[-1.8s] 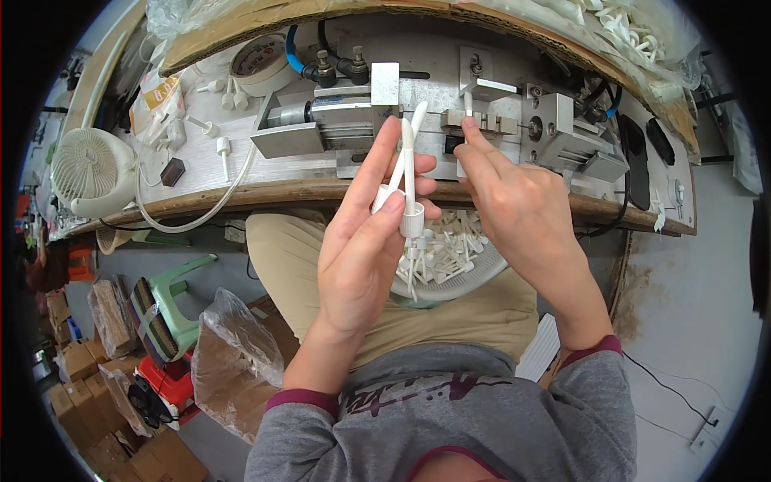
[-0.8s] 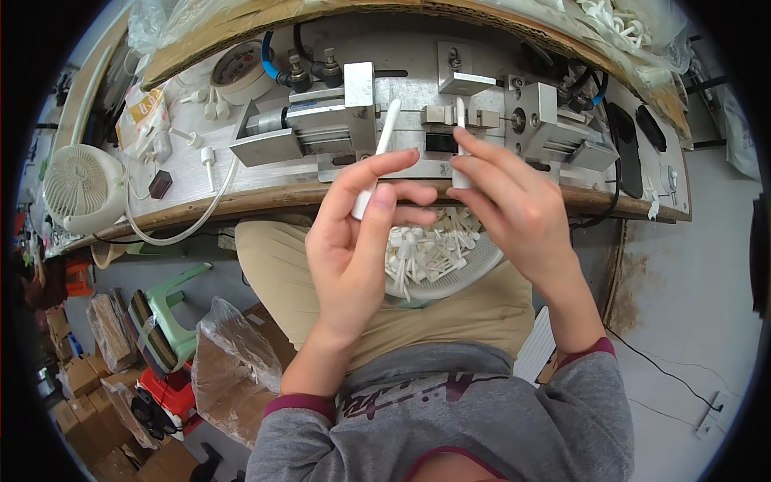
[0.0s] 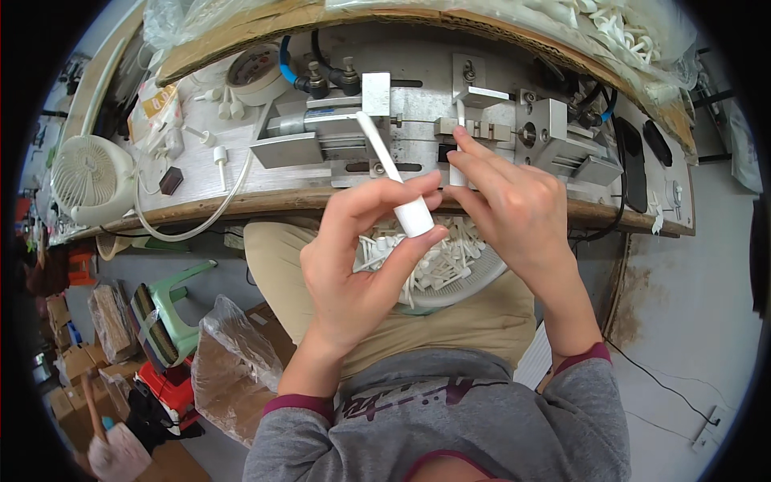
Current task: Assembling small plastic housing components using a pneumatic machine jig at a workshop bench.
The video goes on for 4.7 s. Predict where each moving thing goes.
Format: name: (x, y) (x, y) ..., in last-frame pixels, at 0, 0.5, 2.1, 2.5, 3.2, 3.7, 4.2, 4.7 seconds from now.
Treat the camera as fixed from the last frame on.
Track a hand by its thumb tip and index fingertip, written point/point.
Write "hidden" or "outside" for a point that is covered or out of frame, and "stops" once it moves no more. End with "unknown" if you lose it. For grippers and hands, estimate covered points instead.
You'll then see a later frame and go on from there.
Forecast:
white plastic nozzle with cap: (393, 175) (451, 167) hidden hidden hidden hidden hidden hidden
round plastic basket of white parts: (434, 260) (434, 260) (434, 260) (434, 260) (425, 258) (434, 250) (420, 259) (455, 262)
left hand: (427, 232)/(404, 182) (454, 218)/(459, 187) (456, 290)/(452, 274) (449, 293)/(448, 277) (350, 233)/(347, 219) (344, 225)/(343, 220) (373, 261)/(369, 236) (461, 6)/outside
right hand: (452, 193)/(463, 168) outside unknown

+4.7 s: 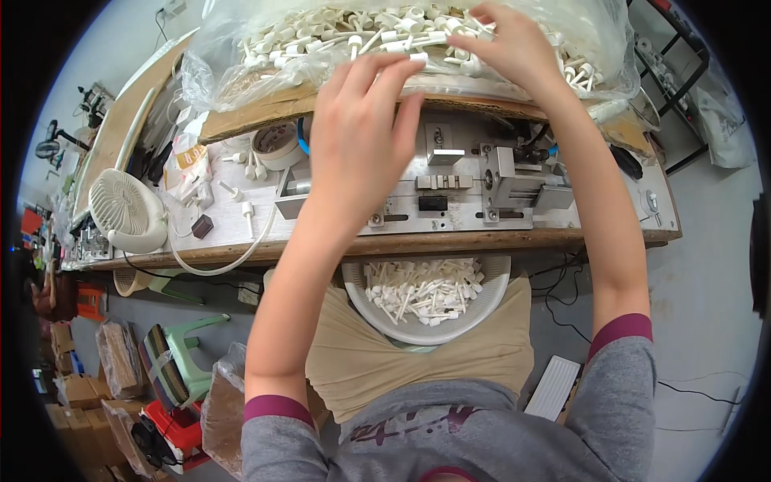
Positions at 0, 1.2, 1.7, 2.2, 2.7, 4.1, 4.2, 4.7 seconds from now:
white plastic nozzle with cap: (404, 59) (428, 195) (433, 191) (434, 191) hidden hidden hidden hidden
white plastic nozzle with cap: hidden hidden (505, 111) (449, 199) (432, 189) hidden hidden hidden
white plastic nozzle with cap: hidden hidden (540, 129) (495, 194) (489, 173) (432, 191) stops
white plastic nozzle with cap: hidden hidden hidden hidden hidden (490, 68) (487, 69) (494, 139)
left hand: (417, 92)/(417, 72) (427, 228)/(432, 202) (438, 233)/(439, 211) (449, 248)/(454, 212) (436, 234)/(438, 211) (426, 236)/(433, 212) (426, 237)/(434, 216) (431, 218)/(436, 193)
right hand: (463, 37)/(477, 17) (499, 29)/(497, 24) (509, 112)/(506, 95) (484, 199)/(486, 170) (484, 212)/(492, 183) (514, 69)/(527, 68) (500, 66)/(513, 68) (472, 167)/(483, 131)

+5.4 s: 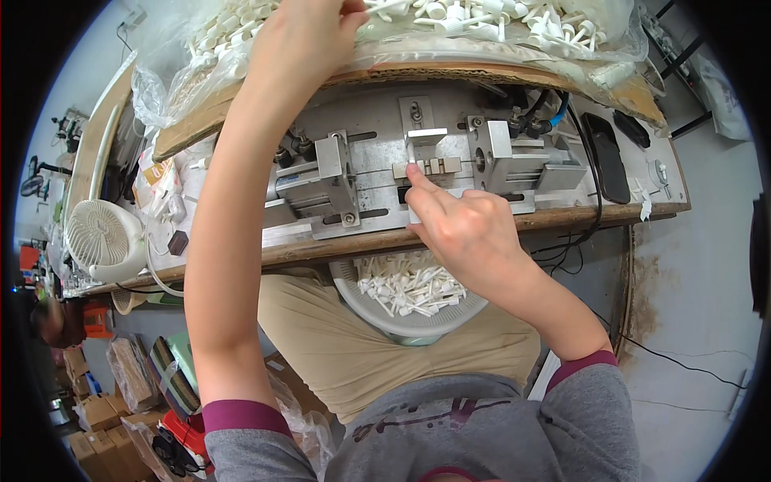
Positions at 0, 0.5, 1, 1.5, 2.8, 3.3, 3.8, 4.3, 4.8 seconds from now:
white plastic nozzle with cap: hidden (416, 188) (413, 172) (414, 203) hidden hidden hidden hidden hidden
white plastic nozzle with cap: hidden hidden (440, 53) (432, 190) hidden hidden hidden hidden hidden
white plastic nozzle with cap: hidden hidden hidden hidden (434, 30) (437, 129) (413, 173) (412, 184) hidden
white plastic nozzle with cap: hidden hidden hidden hidden hidden hidden hidden (348, 8) (409, 172)
left hand: (356, 16)/(346, 10) (422, 232)/(414, 203) (426, 228)/(423, 201) (310, 12)/(286, 11) (408, 228)/(415, 201) (421, 233)/(421, 193) outside (357, 19)/outside (412, 223)/(414, 189)
right hand: (427, 222)/(426, 209) (454, 19)/(484, 12) (436, 73)/(445, 53) (452, 233)/(446, 214) (458, 29)/(453, 27) (452, 184)/(456, 146) (429, 224)/(429, 211) (438, 177)/(442, 142) (474, 12)/outside

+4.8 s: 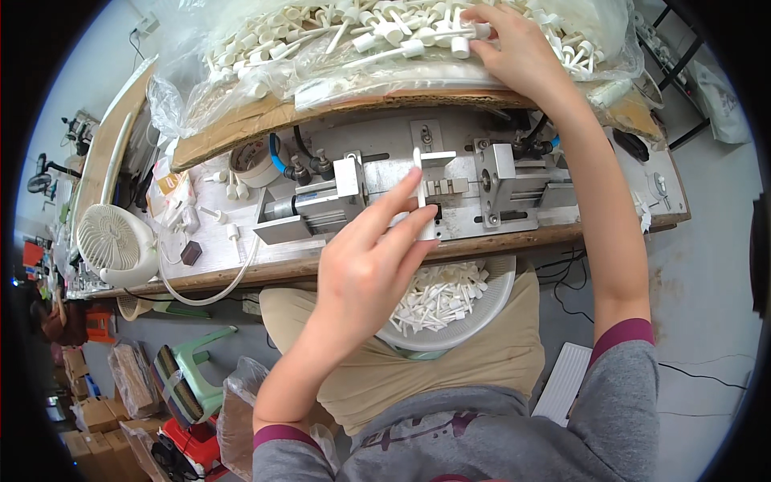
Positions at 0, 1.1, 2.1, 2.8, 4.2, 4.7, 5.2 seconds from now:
white plastic nozzle with cap: (422, 193) (432, 268) hidden hidden hidden hidden hidden
white plastic nozzle with cap: (465, 31) (447, 159) (467, 201) (432, 209) hidden hidden hidden
white plastic nozzle with cap: hidden hidden hidden (489, 62) (426, 197) (425, 202) hidden
white plastic nozzle with cap: hidden hidden hidden hidden hidden (387, 59) (430, 215)
left hand: (424, 240)/(427, 208) (432, 309)/(432, 284) (440, 249)/(438, 206) (435, 250)/(433, 228) (405, 48)/(384, 31) (384, 69)/(382, 54) (433, 252)/(435, 222)
right hand: (482, 38)/(473, 19) (479, 139)/(467, 128) (449, 195)/(437, 168) (493, 61)/(491, 53) (443, 250)/(436, 228) (437, 220)/(443, 195) (413, 61)/(447, 51)

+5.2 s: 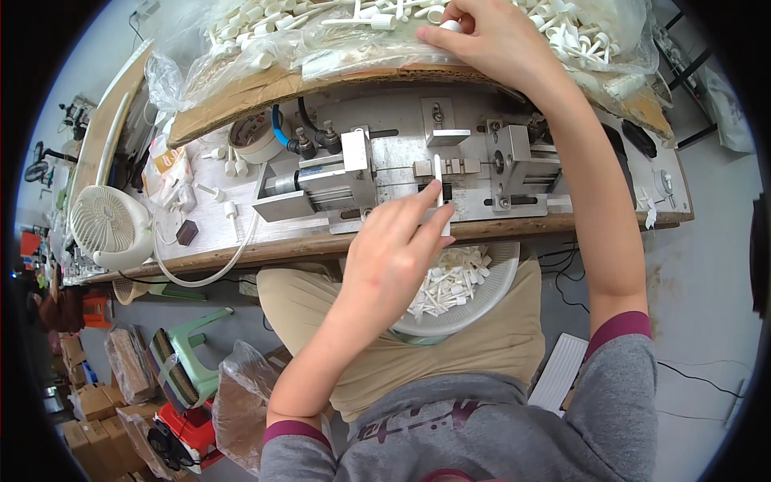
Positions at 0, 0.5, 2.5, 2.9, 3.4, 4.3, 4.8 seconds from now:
white plastic nozzle with cap: (440, 195) (431, 167) hidden hidden hidden hidden hidden
white plastic nozzle with cap: (451, 27) (476, 91) hidden hidden hidden hidden hidden
white plastic nozzle with cap: hidden hidden hidden (473, 216) (528, 214) (435, 177) (436, 183)
white plastic nozzle with cap: hidden hidden hidden hidden (547, 220) (547, 211) (498, 234)
white plastic nozzle with cap: hidden hidden hidden (479, 143) (536, 160) (537, 177) (544, 210)
left hand: (441, 234)/(445, 203) (434, 227)/(433, 200) (436, 227)/(437, 204) (442, 227)/(427, 164) (435, 228)/(442, 203) (439, 232)/(442, 204) (481, 283)/(483, 228)
right hand: (427, 38)/(462, 31) (487, 141)/(482, 101) (465, 6)/outside (471, 193)/(453, 165) (512, 202)/(509, 172) (519, 210)/(521, 184) (505, 244)/(506, 216)

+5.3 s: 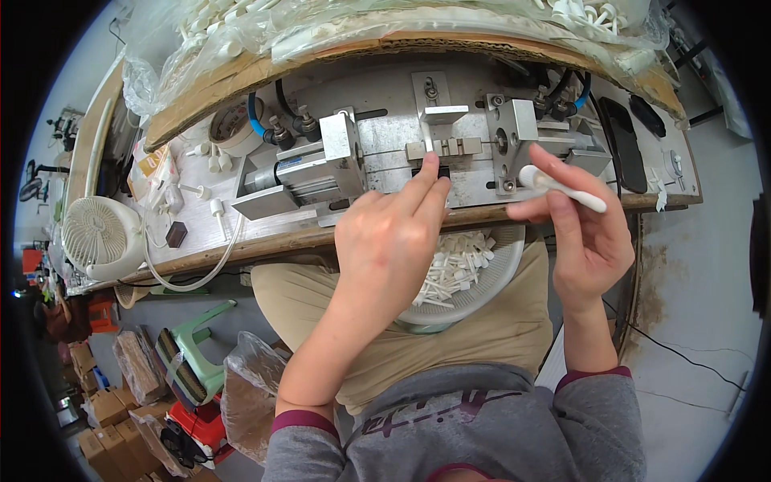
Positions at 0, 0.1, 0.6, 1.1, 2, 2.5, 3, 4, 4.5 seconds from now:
white plastic nozzle with cap: (429, 157) (430, 157) (431, 173) hidden hidden hidden hidden hidden hidden
white plastic nozzle with cap: (560, 188) (557, 195) (477, 210) (431, 152) (436, 242) hidden hidden hidden hidden
white plastic nozzle with cap: hidden hidden hidden hidden (440, 90) (443, 213) (431, 160) (442, 256) hidden
white plastic nozzle with cap: hidden hidden hidden hidden (464, 128) (468, 216) (533, 182) (434, 179) (431, 170)
left hand: (436, 212)/(441, 185) (439, 211)/(443, 183) (469, 275)/(480, 235) (443, 211)/(443, 181) (433, 232)/(411, 155) (426, 257)/(424, 204) (439, 216)/(444, 189) (437, 306)/(443, 281) (446, 312)/(448, 295)
right hand: (550, 197)/(550, 160) (548, 204)/(548, 169) (518, 167)/(504, 159) (449, 1)/outside (482, 129)/(479, 104) (475, 216)/(478, 199) (506, 206)/(522, 173) (448, 222)/(448, 201) (443, 214)/(441, 183)

